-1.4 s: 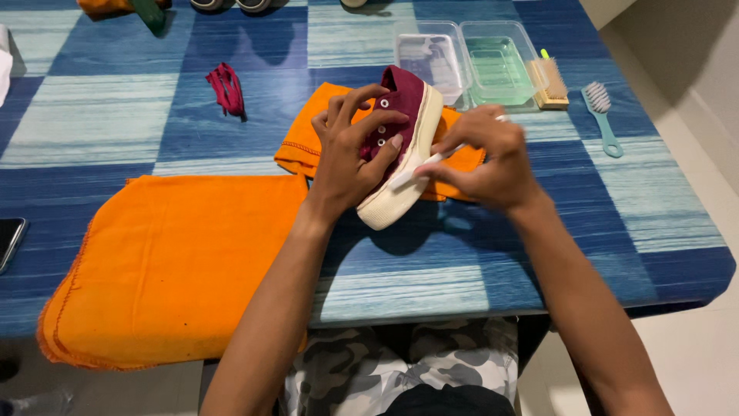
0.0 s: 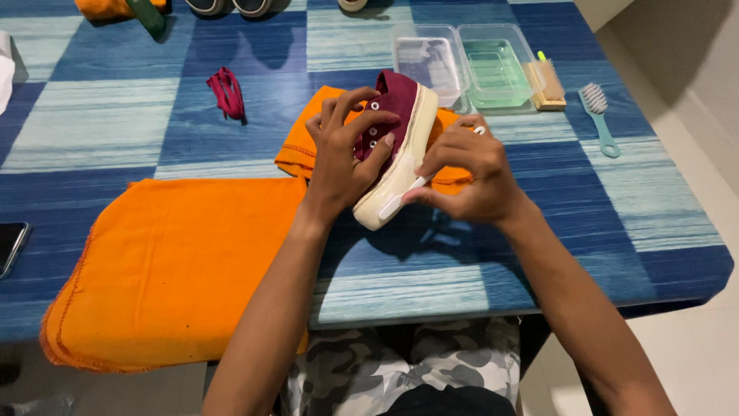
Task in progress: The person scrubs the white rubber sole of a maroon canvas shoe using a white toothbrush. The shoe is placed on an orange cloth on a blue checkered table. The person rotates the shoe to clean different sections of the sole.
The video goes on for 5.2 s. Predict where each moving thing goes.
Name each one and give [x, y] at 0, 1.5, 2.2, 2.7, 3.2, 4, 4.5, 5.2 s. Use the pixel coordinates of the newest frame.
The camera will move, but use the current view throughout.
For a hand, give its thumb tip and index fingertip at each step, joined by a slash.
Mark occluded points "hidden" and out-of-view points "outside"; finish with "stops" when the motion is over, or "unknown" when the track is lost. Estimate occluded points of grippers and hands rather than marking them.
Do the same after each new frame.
white toothbrush: [425, 178] [429, 177] [456, 149] [457, 143] [452, 150] [444, 150] [443, 151] [451, 142]
right hand: [397, 199]/[421, 181] [403, 191]/[427, 175] [437, 159]/[455, 145] [436, 147]/[451, 141] [431, 150]/[441, 148] [424, 157]/[440, 146] [421, 160]/[437, 147] [437, 143]/[455, 138]

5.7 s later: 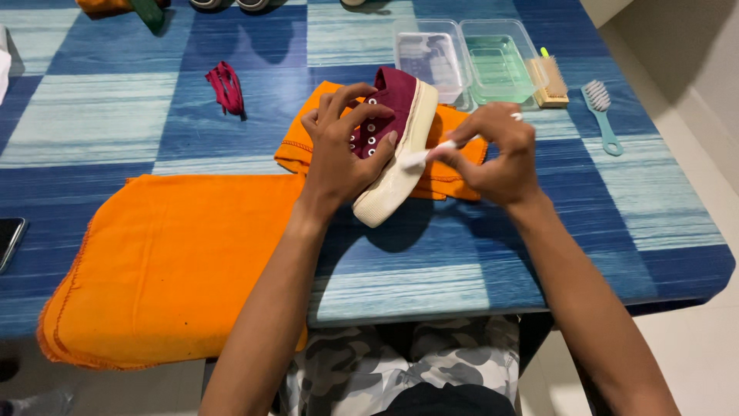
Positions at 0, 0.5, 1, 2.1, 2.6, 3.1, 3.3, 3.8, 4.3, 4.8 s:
white toothbrush: [453, 144] [451, 144] [444, 150] [452, 132] [449, 139] [448, 139] [450, 131] [450, 137] [465, 136] [468, 128]
left hand: [395, 137]/[391, 117] [395, 135]/[392, 117] [395, 136]/[391, 116] [394, 133]/[394, 116] [393, 134]/[393, 118] [394, 136]/[392, 118] [394, 135]/[392, 118] [388, 123]/[394, 95] [406, 147]/[418, 114] [406, 208]/[407, 118]
right hand: [427, 149]/[451, 144] [427, 152]/[450, 148] [417, 159]/[441, 151] [436, 128]/[456, 129] [432, 135]/[449, 140] [433, 138]/[449, 140] [436, 128]/[456, 133] [434, 133]/[449, 138] [438, 142]/[465, 133] [449, 124]/[468, 126]

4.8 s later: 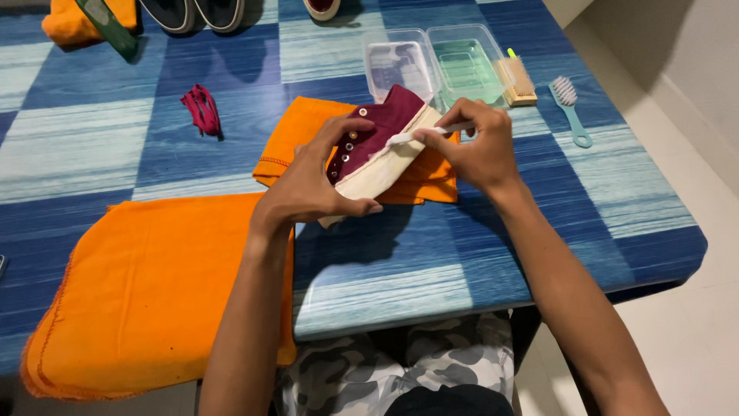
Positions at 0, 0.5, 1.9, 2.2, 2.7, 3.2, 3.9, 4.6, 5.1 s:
maroon canvas shoe with white sole: [376, 151] [380, 145] [377, 137] stops
white toothbrush: [436, 132] [438, 133] [424, 136] [415, 138] [429, 128] [441, 125] [420, 137] [449, 121] [442, 127]
left hand: [380, 214]/[374, 127] [366, 205]/[377, 126] [373, 184]/[353, 130] [369, 184]/[351, 136] [369, 182]/[352, 138] [367, 181]/[351, 137] [376, 181]/[352, 139] stops
right hand: [417, 130]/[437, 130] [413, 136]/[439, 132] [399, 145]/[427, 138] [387, 146]/[415, 142] [407, 131]/[428, 132] [418, 126]/[441, 124] [391, 141]/[417, 137] [424, 123]/[447, 123] [414, 130]/[440, 126]

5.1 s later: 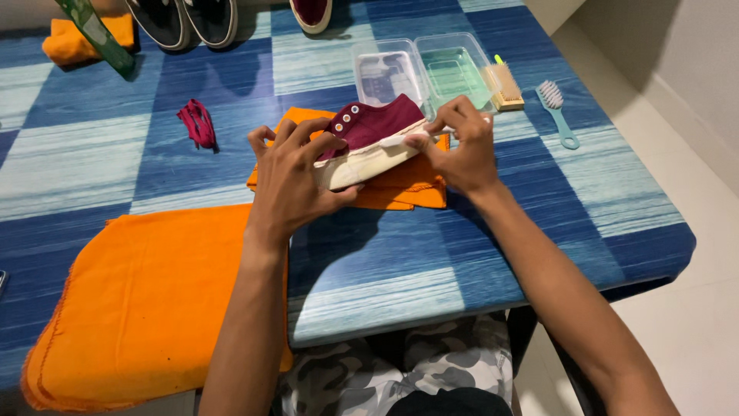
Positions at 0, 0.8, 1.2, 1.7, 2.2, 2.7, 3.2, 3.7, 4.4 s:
white toothbrush: [431, 133] [447, 125] [437, 129] [447, 126] [450, 123] [447, 124] [432, 130] [430, 131] [453, 123]
right hand: [404, 137]/[430, 132] [421, 127]/[442, 124] [413, 133]/[435, 127] [423, 129]/[447, 126] [426, 126]/[451, 124] [424, 128]/[448, 124] [407, 133]/[429, 132] [404, 134]/[427, 130] [428, 122]/[450, 122]

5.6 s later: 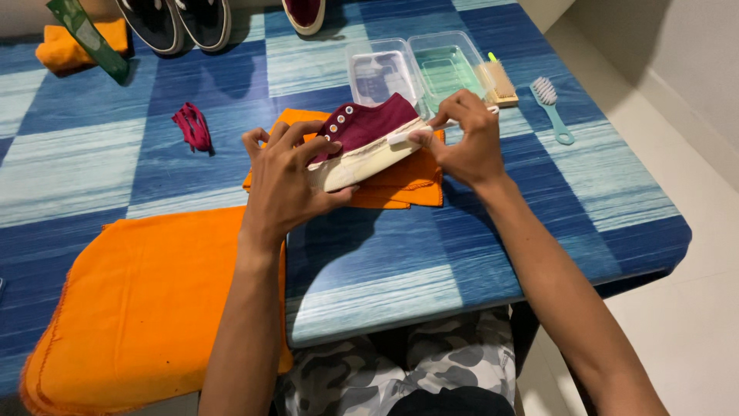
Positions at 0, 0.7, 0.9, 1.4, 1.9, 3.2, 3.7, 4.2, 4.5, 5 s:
white toothbrush: [436, 128] [450, 121] [434, 130] [426, 137] [430, 134] [444, 124] [424, 135] [407, 148] [396, 141] [395, 151]
right hand: [410, 132]/[435, 129] [425, 124]/[449, 122] [411, 135]/[433, 132] [401, 144]/[423, 140] [405, 144]/[428, 137] [420, 130]/[443, 125] [400, 140]/[423, 136] [382, 157]/[405, 151] [375, 148]/[398, 142] [373, 160]/[392, 147]

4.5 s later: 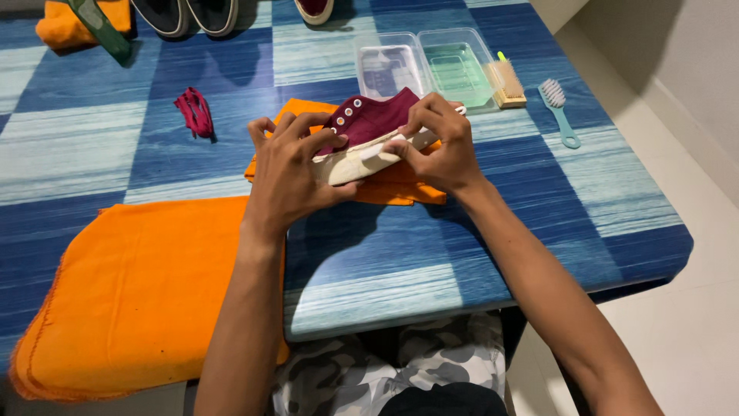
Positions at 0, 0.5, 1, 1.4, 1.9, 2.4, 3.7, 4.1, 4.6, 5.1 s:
white toothbrush: [404, 138] [403, 147] [402, 152] [404, 146] [398, 147] [401, 154] [430, 129] [435, 136] [427, 140] [421, 138]
left hand: [369, 184]/[343, 149] [370, 184]/[339, 147] [371, 184]/[344, 148] [372, 184]/[343, 150] [370, 186]/[344, 149] [371, 185]/[344, 150] [369, 185]/[344, 150] [371, 185]/[343, 151] [345, 179]/[329, 142] [357, 164]/[343, 132]
right hand: [383, 144]/[406, 138] [380, 156]/[400, 143] [380, 161]/[400, 150] [380, 153]/[401, 144] [374, 156]/[395, 145] [378, 162]/[400, 153] [409, 132]/[428, 126] [408, 144]/[431, 134] [402, 144]/[419, 136] [394, 144]/[416, 138]

